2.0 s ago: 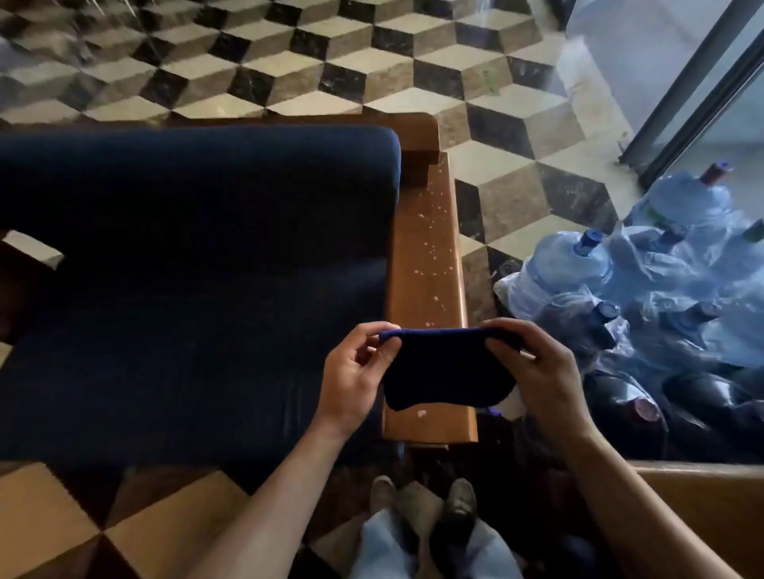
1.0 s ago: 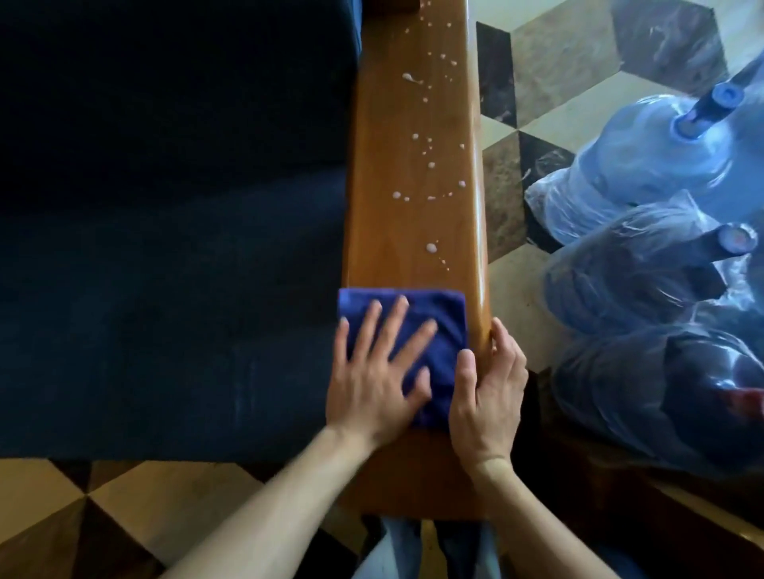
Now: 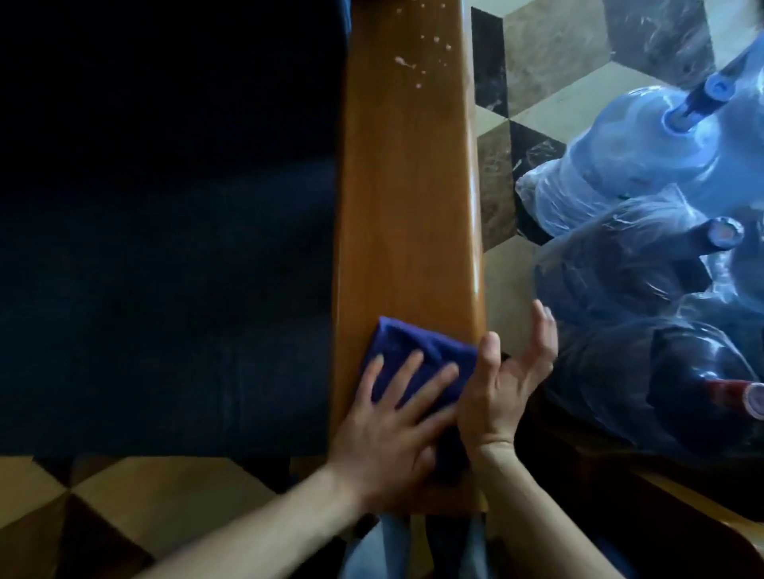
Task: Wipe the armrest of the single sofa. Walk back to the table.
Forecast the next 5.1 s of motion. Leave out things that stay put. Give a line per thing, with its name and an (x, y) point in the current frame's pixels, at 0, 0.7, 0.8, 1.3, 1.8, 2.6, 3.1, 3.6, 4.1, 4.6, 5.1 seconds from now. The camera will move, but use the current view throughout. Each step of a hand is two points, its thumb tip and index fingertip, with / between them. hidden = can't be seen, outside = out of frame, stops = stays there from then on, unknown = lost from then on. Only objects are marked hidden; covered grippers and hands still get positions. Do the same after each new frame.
blue cleaning cloth: (418, 388) (357, 169) (348, 345) (398, 350) (433, 71) outside (466, 146) (463, 473) (386, 476) (368, 539) hidden
left hand: (430, 436)/(461, 394) (356, 195)/(330, 175) (355, 331)/(332, 296) (428, 350)/(434, 297) (437, 84)/(454, 49) outside (491, 195)/(476, 200) (474, 535)/(494, 520) (361, 462)/(375, 407) (315, 476)/(327, 474) unknown
right hand: (491, 335)/(528, 303) (399, 222)/(412, 182) (399, 221)/(413, 182) (432, 193)/(447, 153) (417, 187)/(408, 166) (411, 101)/(433, 44) (488, 96)/(500, 73) (466, 329)/(490, 291) (405, 468)/(424, 411) (413, 523)/(421, 498) unknown

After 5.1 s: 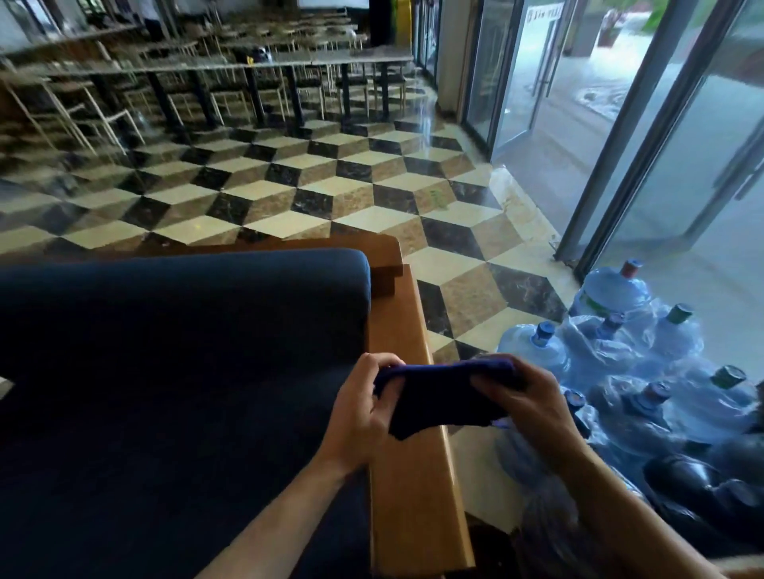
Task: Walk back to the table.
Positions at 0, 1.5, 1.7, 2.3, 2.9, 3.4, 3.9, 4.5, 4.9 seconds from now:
blue cleaning cloth: (445, 396) (639, 196) (583, 161) (512, 125) (498, 104) (461, 88) (417, 67) (360, 67) (349, 77)
left hand: (404, 378)/(408, 366) (597, 163)/(608, 146) (549, 132)/(552, 119) (486, 107)/(488, 95) (476, 95)/(475, 89) (441, 77)/(440, 72) (401, 62)/(399, 58) (349, 67)/(345, 63) (339, 74)/(336, 70)
right hand: (476, 382)/(474, 363) (666, 176)/(672, 165) (608, 149)/(615, 134) (534, 117)/(537, 99) (513, 97)/(514, 91) (471, 81)/(471, 75) (426, 61)/(426, 58) (362, 60)/(359, 57) (346, 68)/(340, 70)

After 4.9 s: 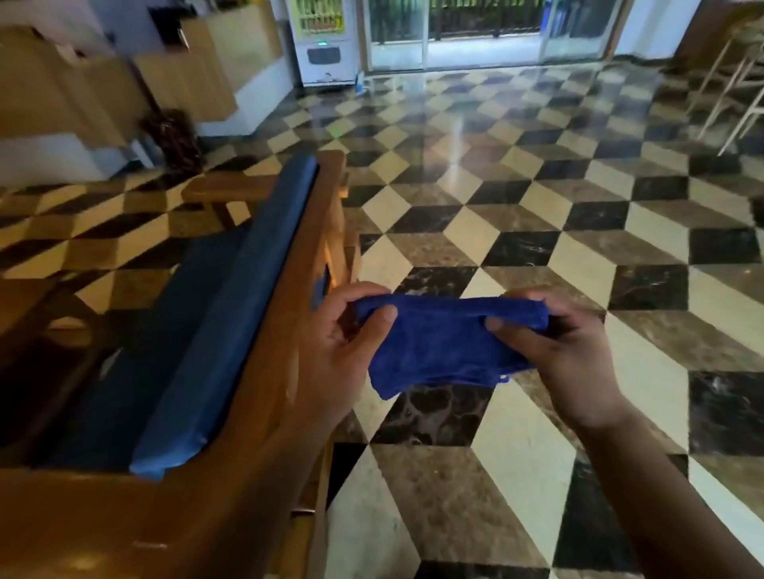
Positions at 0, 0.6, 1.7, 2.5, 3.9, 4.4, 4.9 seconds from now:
blue cleaning cloth: (444, 341) (432, 283) (394, 135) (391, 78) (350, 43) (304, 48) (290, 44)
left hand: (391, 306)/(389, 290) (388, 259)/(385, 244) (369, 126)/(368, 114) (371, 73)/(371, 62) (335, 41)/(334, 36) (294, 51)/(292, 46) (280, 46)/(278, 41)
right hand: (497, 323)/(491, 309) (468, 261)/(470, 245) (412, 119)/(413, 112) (404, 72)/(405, 64) (354, 39)/(353, 33) (305, 42)/(303, 38) (290, 38)/(285, 35)

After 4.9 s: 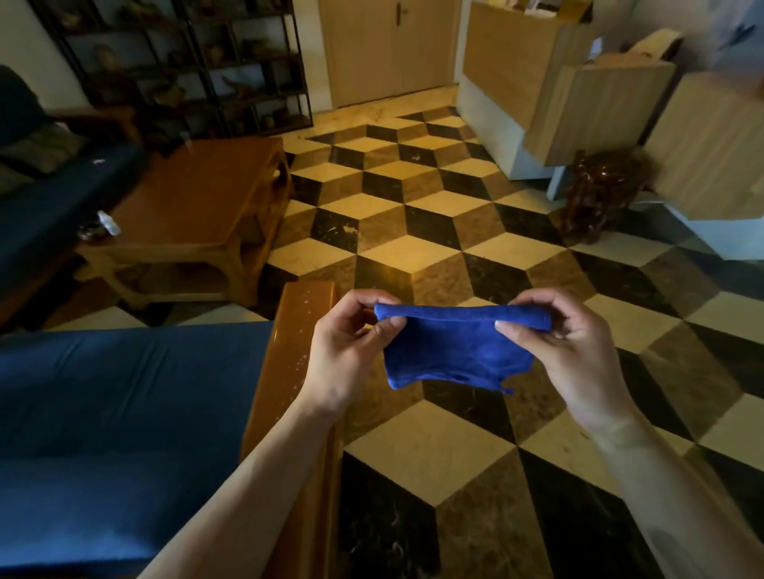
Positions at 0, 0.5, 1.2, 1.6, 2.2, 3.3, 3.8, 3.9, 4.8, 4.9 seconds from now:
blue cleaning cloth: (457, 346) (458, 268) (390, 146) (377, 116) (314, 89) (224, 115) (283, 133) (286, 138) (297, 233) (301, 243)
left hand: (401, 317)/(404, 303) (406, 256)/(410, 241) (359, 136)/(361, 128) (351, 109)/(351, 102) (289, 89)/(287, 84) (231, 122)/(227, 105) (305, 135)/(302, 118) (309, 140)/(306, 124) (316, 231)/(316, 236) (317, 246)/(318, 249)
right hand: (503, 327)/(512, 302) (493, 248)/(495, 233) (411, 134)/(413, 126) (390, 101)/(395, 97) (322, 78)/(320, 73) (206, 113)/(198, 103) (261, 135)/(255, 123) (264, 139)/(257, 129) (282, 237)/(280, 239) (287, 250)/(285, 252)

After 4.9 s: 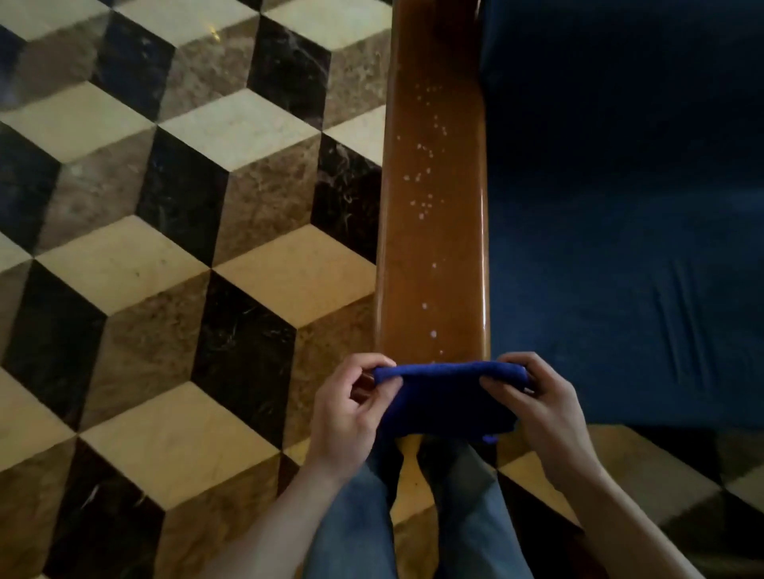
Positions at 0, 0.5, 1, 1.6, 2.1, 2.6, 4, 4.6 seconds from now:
blue cleaning cloth: (446, 398) (433, 345) (429, 192) (423, 136) (415, 104) (410, 37) (470, 123) (408, 375)
left hand: (399, 374)/(397, 364) (455, 358)/(452, 323) (456, 206)/(451, 175) (453, 136)/(443, 110) (441, 102)/(435, 74) (423, 41)/(415, 18) (493, 147)/(485, 147) (426, 400)/(432, 379)
right hand: (484, 380)/(488, 368) (470, 273)/(477, 258) (497, 251)/(496, 242) (497, 234)/(499, 230) (459, 147)/(482, 142) (451, 141)/(483, 140) (520, 237)/(523, 225) (440, 210)/(445, 186)

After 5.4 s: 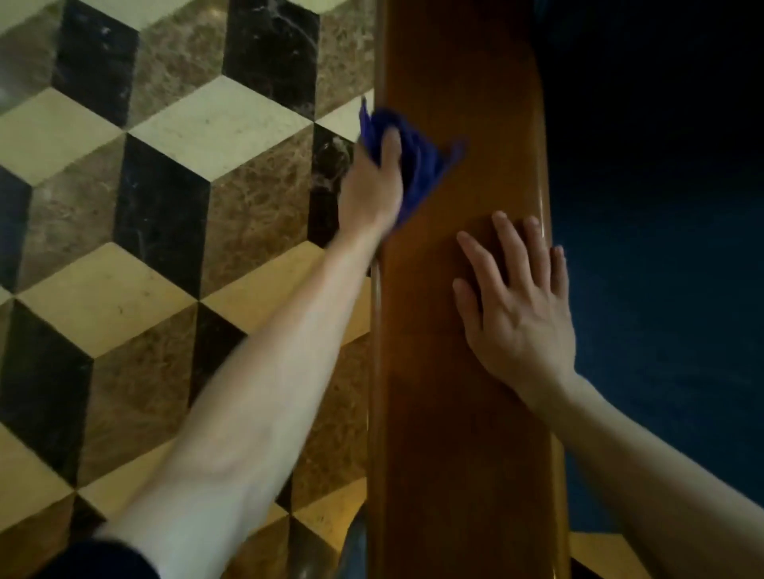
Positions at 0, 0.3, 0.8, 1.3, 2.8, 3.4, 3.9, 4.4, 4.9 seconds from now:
blue cleaning cloth: (403, 165) (395, 571) hidden hidden hidden hidden hidden hidden hidden
left hand: (390, 134)/(380, 136) (384, 559)/(383, 529) unknown
right hand: (464, 284)/(473, 238) (471, 399)/(476, 349) unknown

